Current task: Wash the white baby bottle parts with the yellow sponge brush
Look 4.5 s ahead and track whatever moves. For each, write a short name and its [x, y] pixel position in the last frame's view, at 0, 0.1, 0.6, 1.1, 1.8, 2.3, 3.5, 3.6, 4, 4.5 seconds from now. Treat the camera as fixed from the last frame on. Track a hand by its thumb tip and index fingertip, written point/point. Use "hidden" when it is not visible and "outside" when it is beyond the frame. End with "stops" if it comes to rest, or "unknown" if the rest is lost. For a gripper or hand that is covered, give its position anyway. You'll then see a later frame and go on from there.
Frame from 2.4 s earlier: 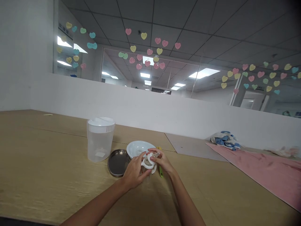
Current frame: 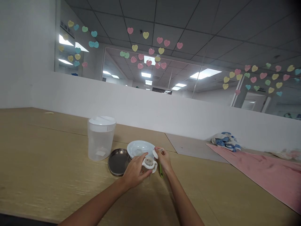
translucent pitcher with white lid: [101, 138] [101, 138] [101, 138] [101, 138] [101, 138] [101, 138] [101, 138] [101, 138] [102, 137] [109, 133]
left hand: [150, 170]/[149, 154] [150, 170]/[149, 154] [150, 170]/[149, 154] [150, 170]/[149, 154] [150, 170]/[148, 154] [150, 170]/[149, 154] [120, 140]/[106, 135] [115, 138]/[95, 136] [112, 138]/[90, 139] [118, 140]/[100, 133]

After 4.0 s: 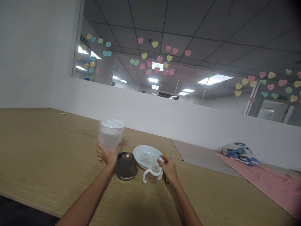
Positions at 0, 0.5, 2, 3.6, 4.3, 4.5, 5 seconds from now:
translucent pitcher with white lid: [111, 139] [118, 136] [128, 140] [127, 136] [114, 139] [111, 139] hidden
left hand: [119, 141]/[99, 140] [125, 143]/[109, 136] [130, 149]/[127, 139] [131, 146]/[116, 136] unknown
right hand: [159, 160]/[160, 156] [158, 161]/[158, 158] [154, 165]/[153, 165] [154, 165]/[151, 161] [155, 165]/[154, 160] [168, 157]/[165, 154] [171, 162]/[171, 160]

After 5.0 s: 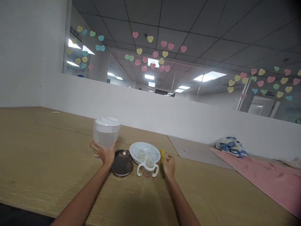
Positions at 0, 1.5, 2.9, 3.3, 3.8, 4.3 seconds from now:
bottle straw with white weight: hidden hidden [137, 157] [132, 159] [135, 157] [135, 147]
right hand: [167, 157]/[167, 156] [160, 165]/[161, 163] [159, 164]/[160, 162] [158, 164]/[160, 162] [161, 166]/[161, 162] unknown

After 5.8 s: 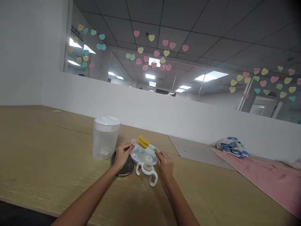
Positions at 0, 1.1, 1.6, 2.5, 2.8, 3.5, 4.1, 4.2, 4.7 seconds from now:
yellow sponge brush with green handle: [150, 146] [151, 147] [157, 151] [150, 153] [149, 152] [149, 150] [148, 152] [149, 149] [147, 152]
clear bottle cap: hidden hidden hidden [135, 155] [134, 154] [134, 146] [138, 147] [140, 143] [136, 148]
bottle straw with white weight: [134, 145] [125, 161] [124, 167] hidden hidden hidden hidden hidden [125, 169]
left hand: [134, 146]/[135, 146] [129, 150]/[127, 153] [128, 154]/[125, 158] [138, 155]/[136, 152] [136, 154]/[136, 153] [134, 149]/[136, 147] [138, 153]/[136, 143] [138, 152]/[135, 142] [134, 146]/[134, 144]
right hand: [157, 154]/[155, 149] [158, 154]/[156, 151] [164, 157]/[162, 156] [160, 158]/[155, 155] [160, 158]/[154, 155] [161, 157]/[154, 153] [159, 158]/[153, 153] stops

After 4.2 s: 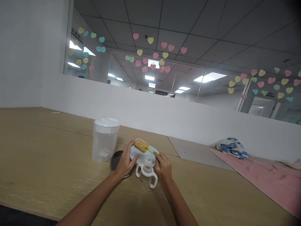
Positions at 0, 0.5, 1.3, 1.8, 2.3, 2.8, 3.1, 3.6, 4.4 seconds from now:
yellow sponge brush with green handle: [149, 150] [146, 153] [147, 150] [153, 150] [155, 155] [152, 156] stops
clear bottle cap: [139, 144] [135, 149] [131, 144] [123, 147] [122, 151] [121, 152] [121, 151] [120, 155] [120, 155]
left hand: [137, 154]/[135, 143] [133, 148]/[134, 145] [131, 147]/[131, 138] [125, 150]/[125, 142] [122, 154]/[124, 147] [123, 155]/[124, 148] [122, 155]/[123, 146] [138, 157]/[138, 159] [141, 160]/[141, 164]
right hand: [159, 158]/[153, 153] [158, 160]/[151, 153] [160, 160]/[153, 151] [163, 158]/[158, 153] [165, 157]/[160, 154] [164, 159]/[158, 157] stops

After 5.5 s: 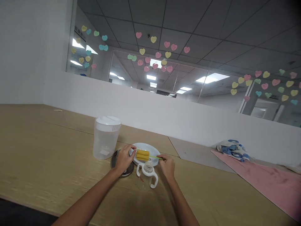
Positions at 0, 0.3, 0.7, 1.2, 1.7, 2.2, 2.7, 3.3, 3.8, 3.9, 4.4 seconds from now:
yellow sponge brush with green handle: [150, 156] [149, 154] [150, 153] [152, 151] [152, 151] [152, 152] [159, 156] [150, 158] [151, 159] [151, 158] [153, 155]
white bottle collar ring: [149, 160] [149, 160] [149, 160] [149, 160] [149, 160] [149, 160] [149, 160] [144, 160] [140, 160] stops
clear silicone nipple: [133, 151] [132, 150] [134, 146] [123, 142] [125, 149] hidden hidden hidden hidden hidden hidden
left hand: [134, 150]/[135, 149] [133, 149]/[134, 147] [132, 148]/[133, 146] [125, 142]/[124, 139] [127, 148]/[129, 149] [124, 155]/[127, 151] [130, 155]/[135, 153] [132, 155]/[137, 154] [135, 157]/[139, 158] [135, 158]/[140, 156] [136, 158]/[141, 155]
right hand: [162, 161]/[156, 157] [160, 159]/[156, 156] [162, 158]/[157, 154] [163, 158]/[158, 154] [163, 159]/[158, 154] [164, 158]/[159, 154] [170, 158]/[165, 156] [163, 161]/[158, 160] stops

